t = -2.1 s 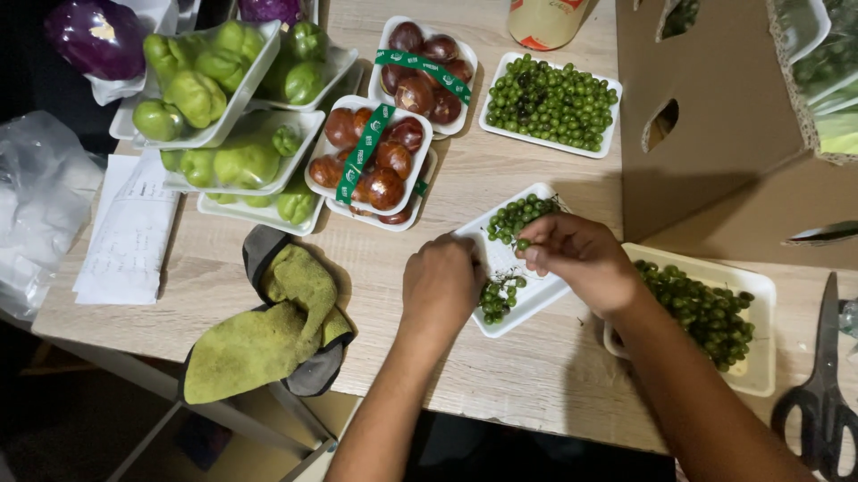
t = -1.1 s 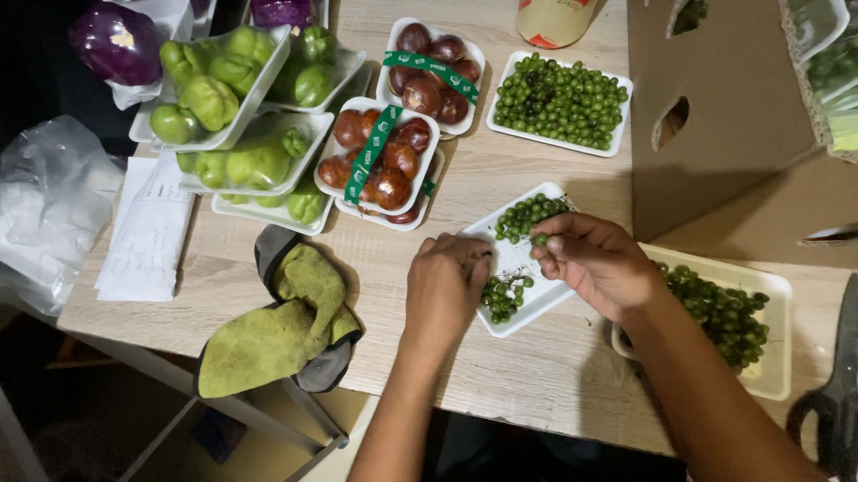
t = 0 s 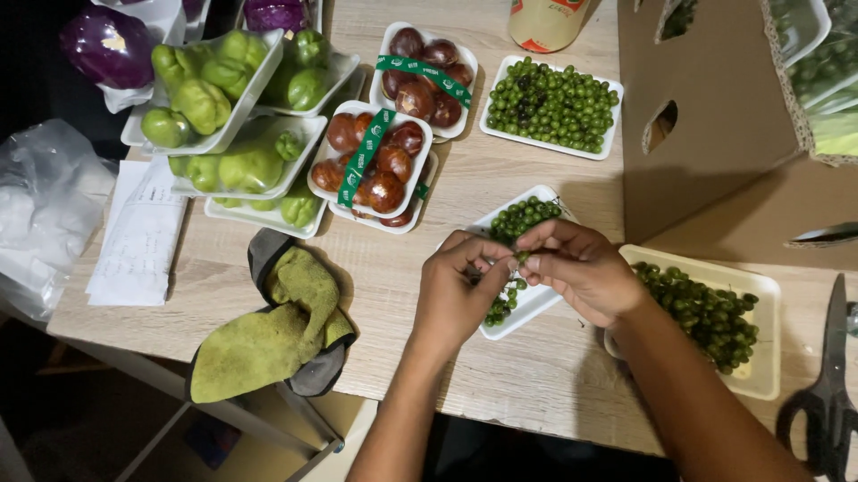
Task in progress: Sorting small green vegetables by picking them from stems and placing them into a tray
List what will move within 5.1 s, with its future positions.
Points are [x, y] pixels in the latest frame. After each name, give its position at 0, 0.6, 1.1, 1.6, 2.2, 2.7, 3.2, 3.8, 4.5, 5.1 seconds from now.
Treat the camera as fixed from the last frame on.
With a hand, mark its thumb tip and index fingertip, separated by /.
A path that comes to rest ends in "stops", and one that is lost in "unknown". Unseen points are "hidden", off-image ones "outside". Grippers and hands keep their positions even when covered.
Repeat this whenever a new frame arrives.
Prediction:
small green berry: [521, 257] [545, 238] [560, 224] [559, 224] hidden hidden hidden hidden hidden hidden
left hand: [513, 264]/[511, 256] [488, 290]/[494, 260] [514, 251]/[516, 209] [553, 234]/[554, 210] [484, 275]/[483, 258] [473, 283]/[478, 269] [448, 259]/[444, 241] [459, 262]/[447, 269] stops
right hand: [529, 263]/[522, 242] [552, 250]/[541, 218] [572, 226]/[554, 203] [566, 225]/[553, 202] [545, 256]/[543, 251] [549, 269]/[554, 271] [580, 232]/[573, 225] [550, 251]/[543, 244] [535, 275]/[535, 269] [546, 250]/[528, 236]

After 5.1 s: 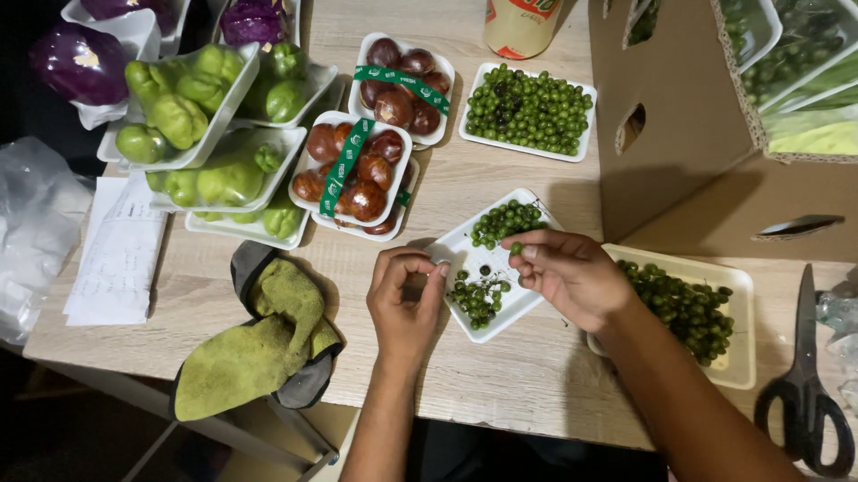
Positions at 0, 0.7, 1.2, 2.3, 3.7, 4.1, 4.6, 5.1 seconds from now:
left hand: [443, 263]/[431, 272] [448, 265]/[436, 270] [442, 264]/[432, 254] [440, 265]/[429, 249] [446, 266]/[431, 256] [449, 266]/[433, 272] stops
right hand: [526, 251]/[509, 238] [530, 250]/[519, 237] [532, 247]/[521, 236] [533, 246]/[523, 234] [536, 243]/[526, 235] [536, 242]/[526, 231] stops

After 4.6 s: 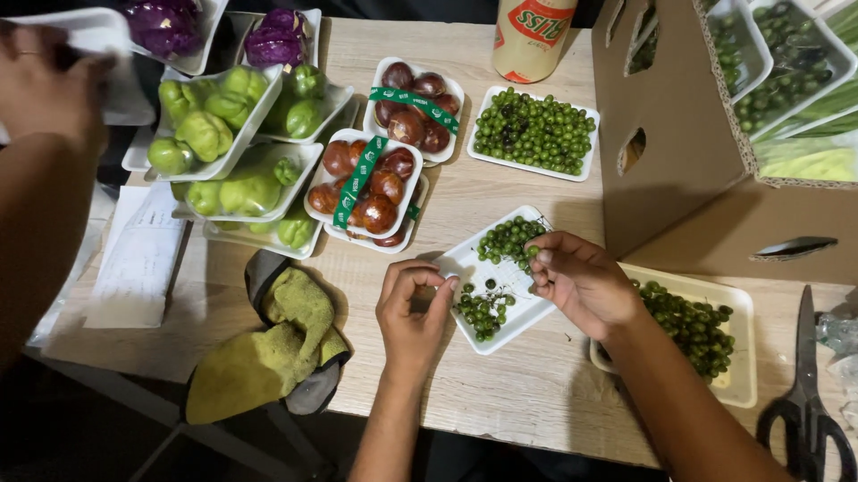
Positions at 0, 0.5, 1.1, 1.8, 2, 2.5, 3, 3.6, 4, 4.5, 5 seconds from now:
left hand: [455, 278]/[440, 283] [455, 278]/[441, 284] [457, 278]/[443, 283] [454, 279]/[442, 266] [454, 279]/[442, 265] [455, 280]/[443, 267] [453, 279]/[444, 266] [453, 279]/[444, 266] [452, 279]/[443, 267] [454, 278]/[445, 277] [458, 280]/[443, 285]

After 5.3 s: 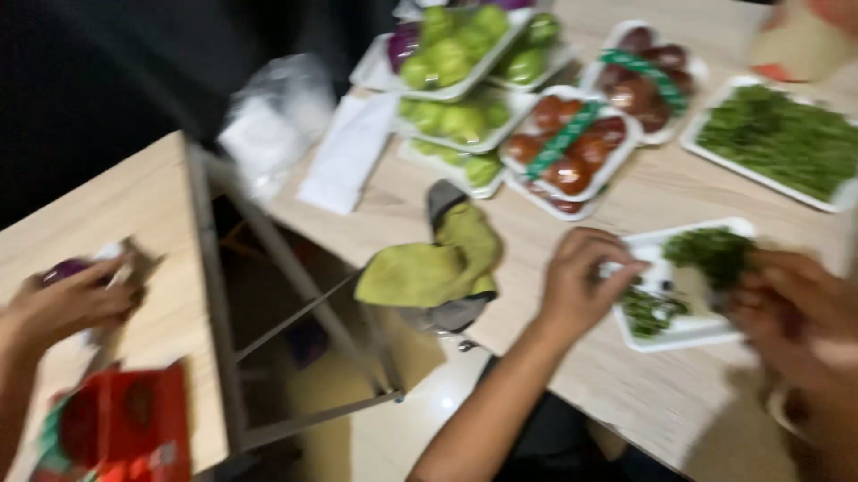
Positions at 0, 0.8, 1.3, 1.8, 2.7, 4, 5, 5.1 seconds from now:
left hand: [645, 267]/[630, 261] [648, 274]/[636, 264] [639, 266]/[627, 260] [641, 264]/[634, 259] [769, 278]/[793, 258] [664, 187]/[688, 180] [677, 183]/[708, 206] [667, 176]/[708, 192]
right hand: [770, 275]/[759, 257] [751, 255]/[754, 263] [773, 276]/[767, 262] [753, 281]/[745, 263] [755, 271]/[747, 266] [654, 266]/[665, 263] [709, 210]/[706, 206] [724, 211]/[721, 211]

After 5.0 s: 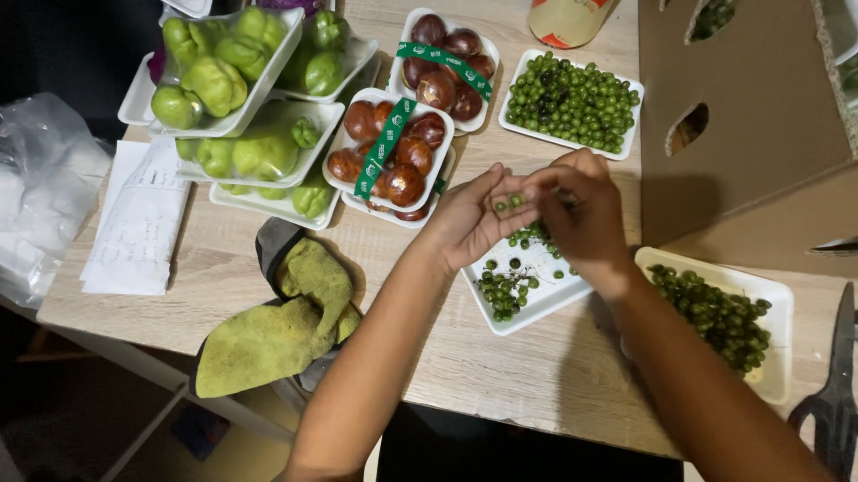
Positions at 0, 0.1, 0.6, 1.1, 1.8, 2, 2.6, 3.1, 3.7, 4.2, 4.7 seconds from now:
handful of small green berries: [507, 204] [497, 199] [481, 189] [481, 190] [492, 201] [496, 205] [497, 197] hidden hidden hidden hidden
left hand: [500, 166]/[532, 181] [490, 161]/[527, 168] [470, 153]/[504, 152] [469, 152]/[504, 153] [499, 168]/[525, 177] [507, 178]/[528, 182] [504, 187]/[525, 168] [508, 172]/[511, 159] [512, 175]/[515, 163] [518, 182]/[521, 179] [513, 182]/[523, 172]
right hand: [532, 188]/[528, 186] [544, 184]/[542, 185] [530, 232]/[518, 238] [508, 246]/[513, 235] [528, 192]/[528, 206] [524, 194]/[526, 199] [548, 184]/[537, 189] [506, 254]/[502, 243] [529, 240]/[527, 225] [540, 236]/[539, 222] [551, 261]/[542, 254]

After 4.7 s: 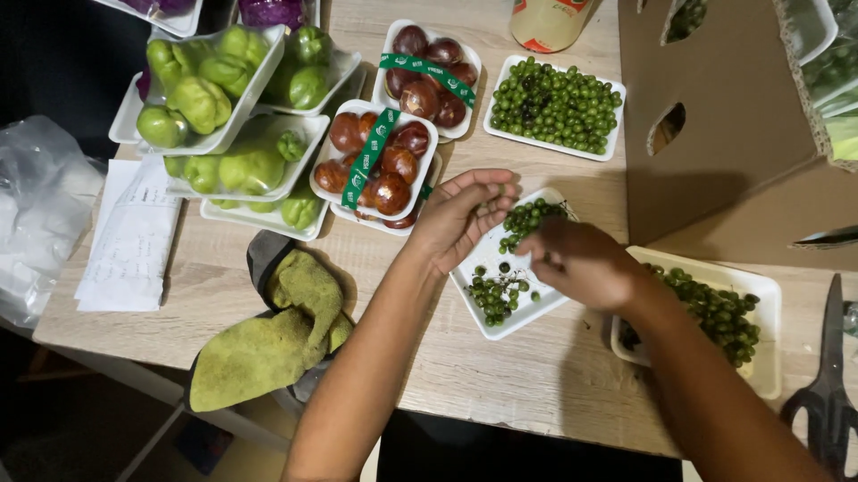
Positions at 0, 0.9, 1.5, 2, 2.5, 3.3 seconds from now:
handful of small green berries: hidden [474, 205] [484, 220] hidden hidden hidden
left hand: [498, 188]/[507, 177] [484, 189]/[495, 165] [504, 198]/[517, 188] [516, 210]/[521, 201] [512, 112]/[522, 109] [566, 82]/[562, 85]
right hand: [539, 264]/[531, 257] [516, 266]/[510, 261] [529, 210]/[523, 221] [533, 207]/[528, 220] [582, 269]/[563, 220] [595, 285]/[569, 254]

